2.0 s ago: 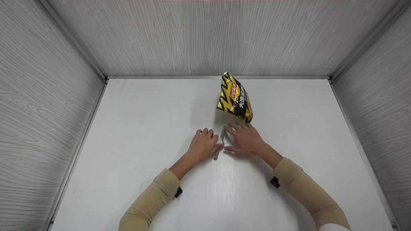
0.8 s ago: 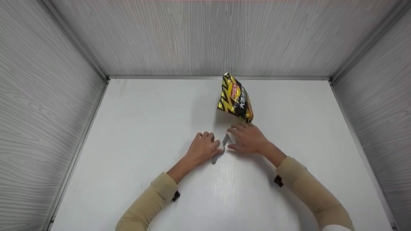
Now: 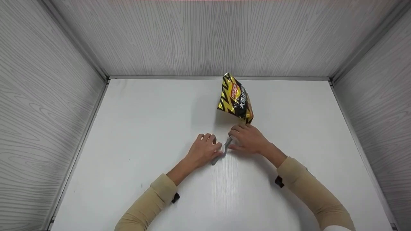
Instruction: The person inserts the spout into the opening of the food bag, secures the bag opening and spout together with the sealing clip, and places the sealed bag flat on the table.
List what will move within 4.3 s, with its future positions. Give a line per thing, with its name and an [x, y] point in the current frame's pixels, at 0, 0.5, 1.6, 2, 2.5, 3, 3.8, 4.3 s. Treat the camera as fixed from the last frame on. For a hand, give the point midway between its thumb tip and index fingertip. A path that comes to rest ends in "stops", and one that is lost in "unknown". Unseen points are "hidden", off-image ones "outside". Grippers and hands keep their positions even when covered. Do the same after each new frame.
right hand: [227, 137] [227, 138] [229, 143] stops

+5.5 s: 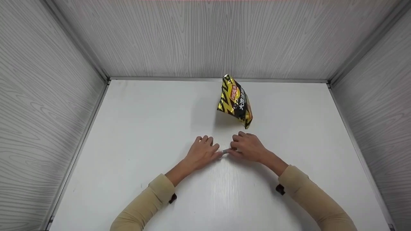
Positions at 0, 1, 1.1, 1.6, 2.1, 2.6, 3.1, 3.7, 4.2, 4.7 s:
white plastic spout: [218, 150] hidden hidden hidden hidden hidden [212, 154] [210, 153] stops
left hand: [215, 147] [213, 147] [213, 147] [212, 147] [211, 146] [209, 145] [207, 144] [205, 144] stops
right hand: [228, 148] [228, 149] [228, 149] [227, 150] [227, 151] [228, 153] stops

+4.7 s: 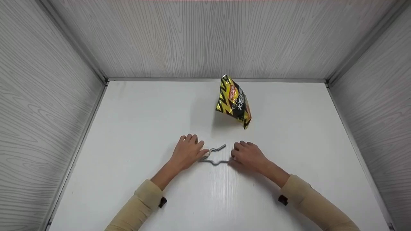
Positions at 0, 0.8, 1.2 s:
right hand: [229, 156] [227, 136] [225, 126]

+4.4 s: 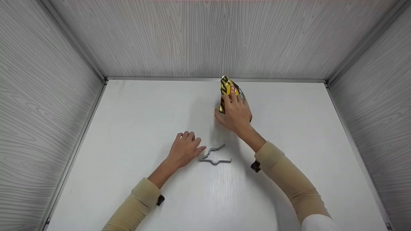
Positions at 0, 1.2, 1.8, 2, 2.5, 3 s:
yellow and black chip bag: [233, 99] [237, 98] [240, 99] [240, 99] [241, 101] [242, 103]
right hand: [218, 100] [228, 102] [235, 103] [237, 103] [241, 104] [247, 107]

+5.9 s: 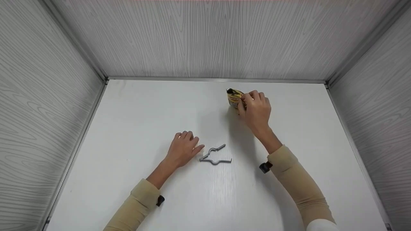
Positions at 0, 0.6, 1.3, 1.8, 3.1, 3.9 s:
yellow and black chip bag: [240, 103] [237, 105] [230, 111] [226, 113] [225, 118] [225, 118]
white plastic spout: [201, 151] [199, 150] [199, 146] [200, 145] [199, 142] [201, 130]
left hand: [196, 141] [195, 139] [195, 137] [196, 136] [195, 133] [198, 126]
right hand: [239, 96] [237, 97] [231, 102] [227, 106] [229, 111] [233, 112]

